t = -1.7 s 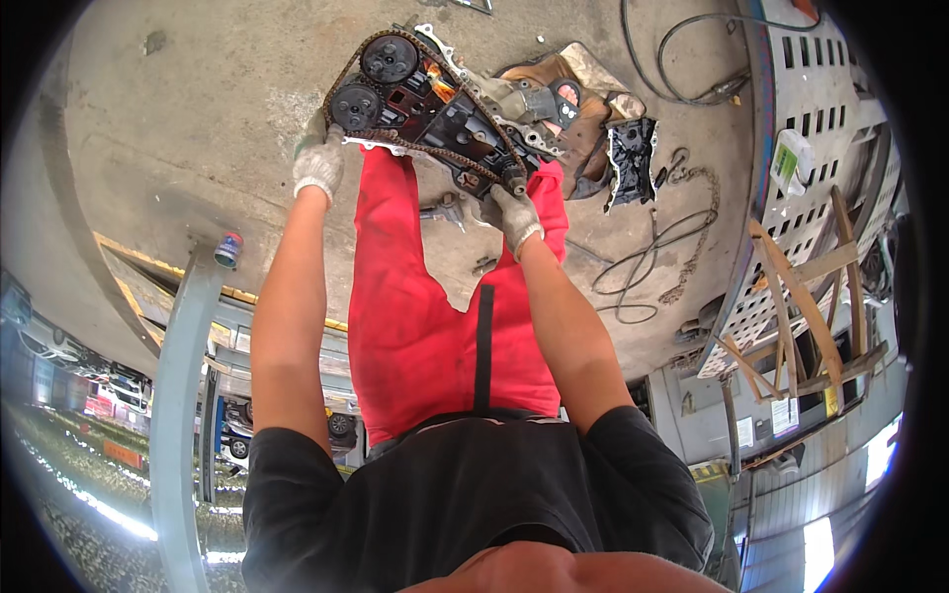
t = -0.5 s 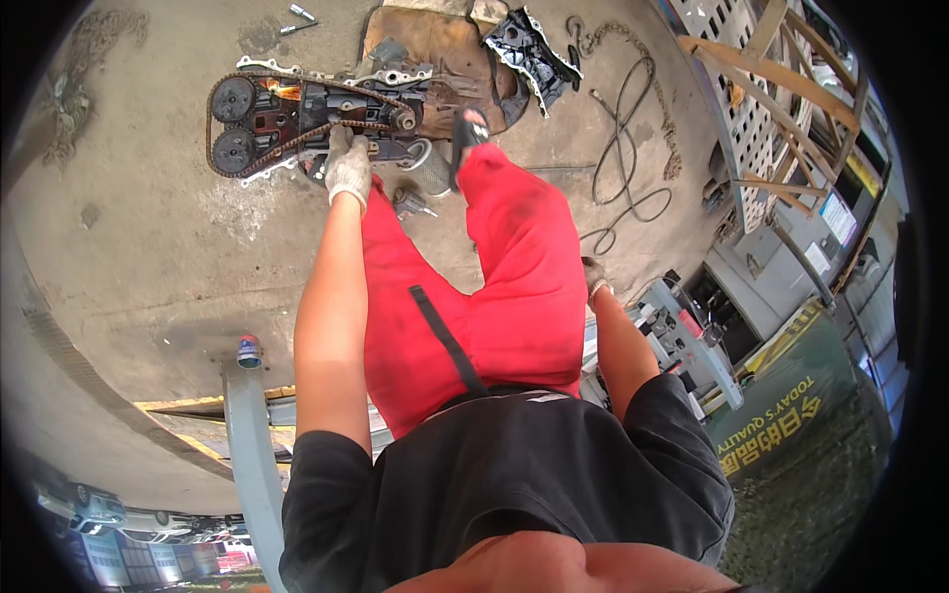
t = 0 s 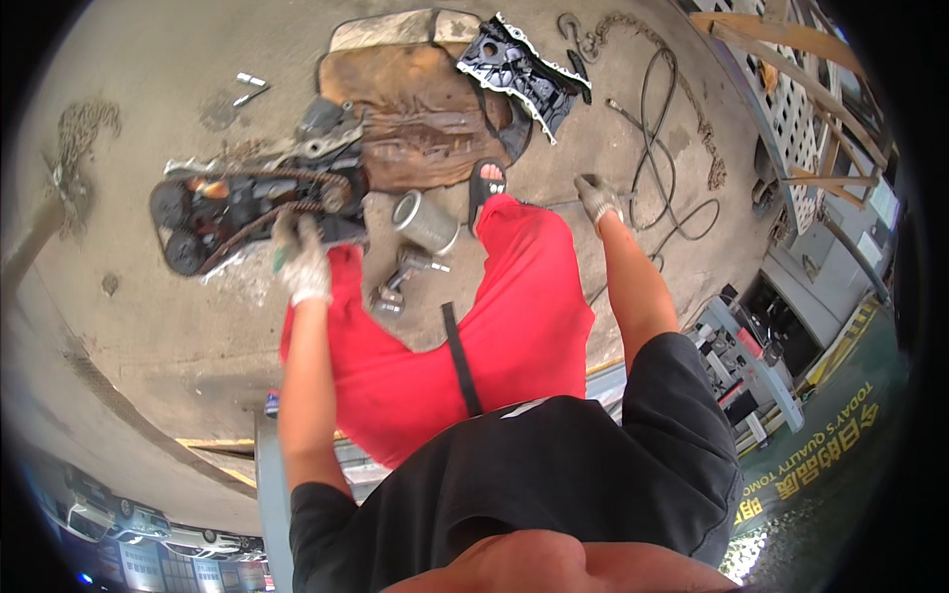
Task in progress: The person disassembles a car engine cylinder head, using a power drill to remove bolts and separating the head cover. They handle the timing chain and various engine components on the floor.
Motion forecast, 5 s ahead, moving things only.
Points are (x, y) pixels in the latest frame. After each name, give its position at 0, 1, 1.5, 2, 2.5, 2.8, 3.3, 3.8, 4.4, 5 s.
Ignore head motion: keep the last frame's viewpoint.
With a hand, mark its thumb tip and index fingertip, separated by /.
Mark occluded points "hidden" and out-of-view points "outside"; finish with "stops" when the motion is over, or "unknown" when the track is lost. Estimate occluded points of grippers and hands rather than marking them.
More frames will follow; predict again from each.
curved black chain guide: (580, 76) (547, 28) (237, 161) (247, 171) (270, 176) (277, 182) (276, 179) (273, 172) (276, 178) (564, 66)
left hand: (302, 218)/(287, 212) (273, 207)/(263, 192) (271, 176)/(268, 160) (281, 186)/(274, 172) (248, 201)/(231, 173) (250, 187)/(239, 157) (243, 187)/(235, 156) (243, 183)/(236, 153) (243, 184)/(241, 156) (222, 197)/(217, 173)
right hand: (574, 179)/(579, 179) (540, 43)/(551, 30) (241, 141)/(233, 113) (235, 165)/(226, 141) (246, 162)/(232, 148) (269, 155)/(245, 146) (294, 174)/(273, 151) (298, 168)/(280, 144) (307, 176)/(288, 153) (550, 59)/(549, 55)

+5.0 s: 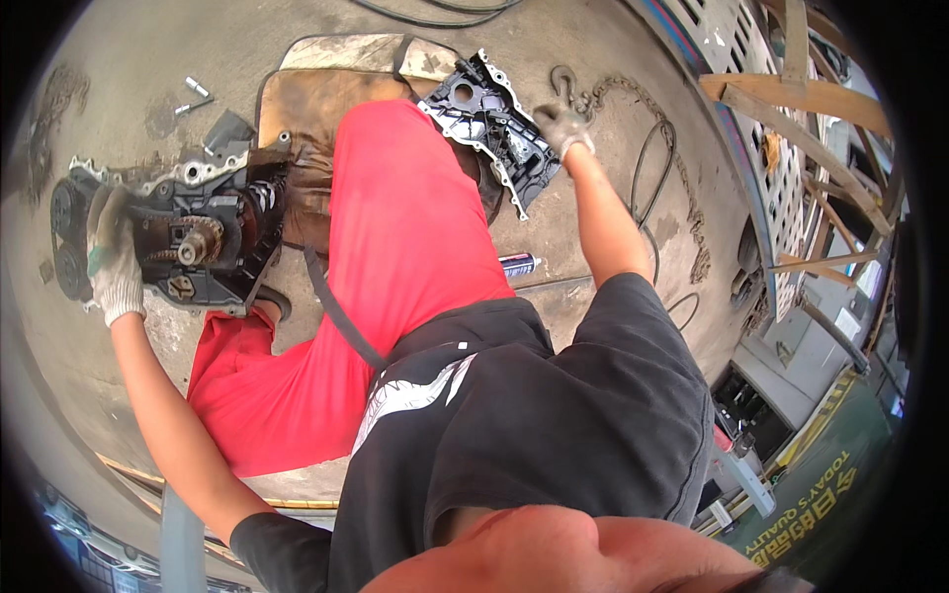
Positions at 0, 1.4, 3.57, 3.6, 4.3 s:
left hand: (120, 216)/(119, 186) (121, 219)/(123, 185) (132, 193)/(128, 158) stops
right hand: (535, 112)/(536, 109) (499, 141)/(502, 128) (160, 195)/(149, 189) (160, 196)/(150, 189) (158, 202)/(145, 194)

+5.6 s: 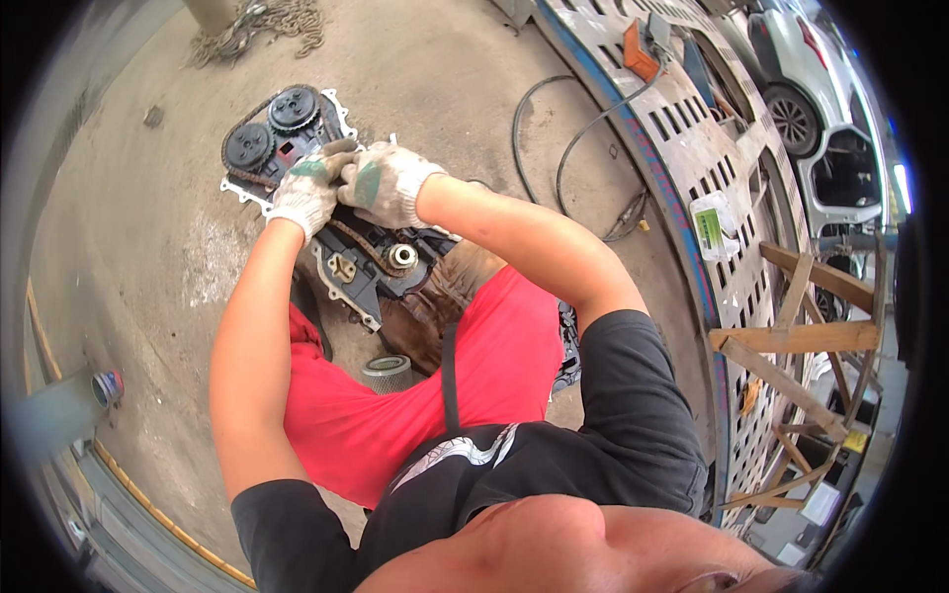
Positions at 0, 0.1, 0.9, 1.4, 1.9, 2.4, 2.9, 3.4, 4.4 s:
straight black chain guide: hidden hidden hidden (558, 346) (566, 211) (347, 142) (346, 145) (353, 145) (336, 158)
left hand: (341, 179)/(354, 156) (341, 181)/(353, 157) (314, 168)/(331, 148) (305, 169)/(323, 147) (352, 197)/(370, 177) (367, 199)/(383, 171) (368, 202)/(382, 170) (369, 202)/(384, 168) (336, 208)/(356, 176)
right hand: (363, 208)/(350, 197) (362, 208)/(346, 200) (590, 312)/(593, 310) (547, 352)/(545, 344) (548, 209)/(554, 202) (323, 110)/(323, 101) (331, 123)/(323, 118) (328, 126)/(329, 113) (338, 127)/(345, 116)

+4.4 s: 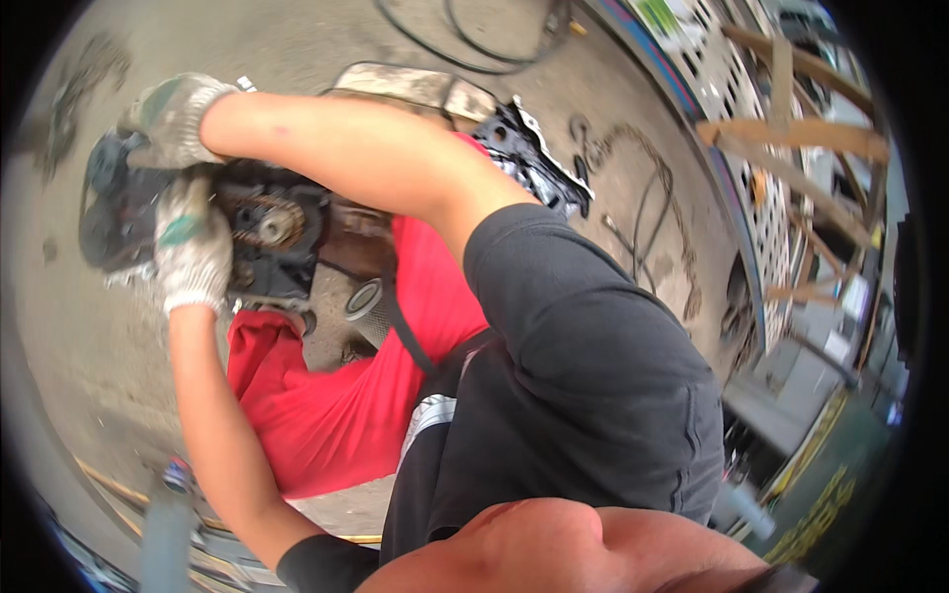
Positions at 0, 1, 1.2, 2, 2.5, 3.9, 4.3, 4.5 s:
curved black chain guide: (581, 181) (581, 181) (579, 183) (559, 183) (551, 200) (550, 196) (540, 190) (540, 190)
left hand: (202, 212)/(199, 167) (167, 218)/(163, 182) (165, 216)/(157, 185) (169, 216)/(156, 187) (167, 211)/(149, 184) (223, 182)/(212, 157) (206, 202)/(202, 170) (204, 203)/(198, 171)
right hand: (143, 149)/(150, 127) (571, 219)/(589, 214) (564, 212)/(577, 210) (548, 219)/(544, 214) (552, 229)/(538, 226) (553, 205)/(565, 207) (631, 77)/(650, 78) (657, 43)/(674, 46)

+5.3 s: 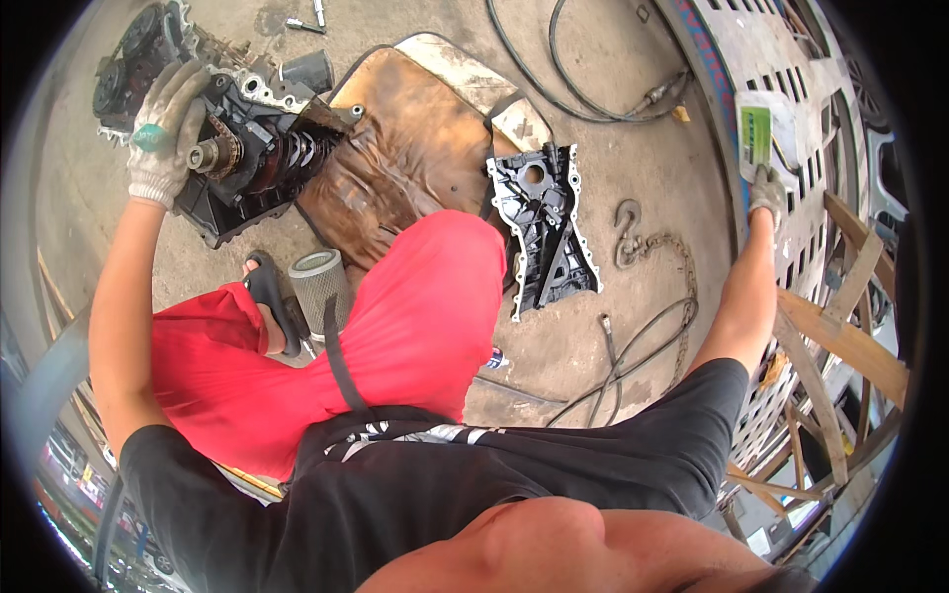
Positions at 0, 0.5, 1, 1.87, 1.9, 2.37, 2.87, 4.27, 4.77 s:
curved black chain guide: (558, 259) (558, 259) (558, 259) (558, 259) (558, 259) (558, 259) (558, 259) (569, 246) (557, 205)
white plastic tub of bolts: (765, 136) (471, 153) (417, 207) (405, 200) stops
brass-coloured oil pickup tube: hidden (478, 145) (428, 201) (435, 220) (445, 221) (505, 264) (465, 273) (465, 273) hidden
right hand: (760, 163)/(768, 166) (524, 218)/(517, 192) (444, 253)/(445, 234) (463, 231)/(464, 212) (468, 232)/(470, 212) (500, 275)/(517, 270) (469, 248)/(473, 235) (549, 247)/(563, 245) (542, 206)/(543, 205)

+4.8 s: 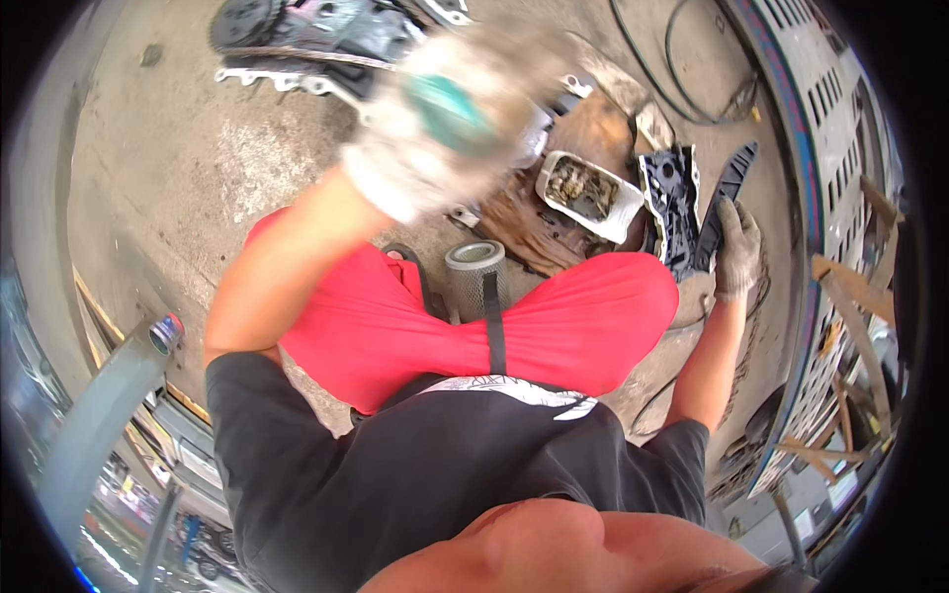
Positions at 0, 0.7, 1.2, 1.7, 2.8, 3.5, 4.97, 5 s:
curved black chain guide: (724, 200) (276, 80) (277, 83) (311, 67) (335, 58) (320, 44) stops
left hand: (532, 92)/(578, 49) (287, 81)/(326, 75) (317, 81)/(322, 84) (339, 55)/(356, 74) (376, 50)/(349, 39) (395, 49)/(382, 28) (395, 35)/(401, 26) (393, 34)/(401, 26)
right hand: (717, 201)/(708, 199) (401, 65)/(417, 35) (387, 50)/(409, 24) (361, 63)/(372, 27) (384, 4)/outside (321, 16)/outside (311, 8)/outside (312, 7)/outside

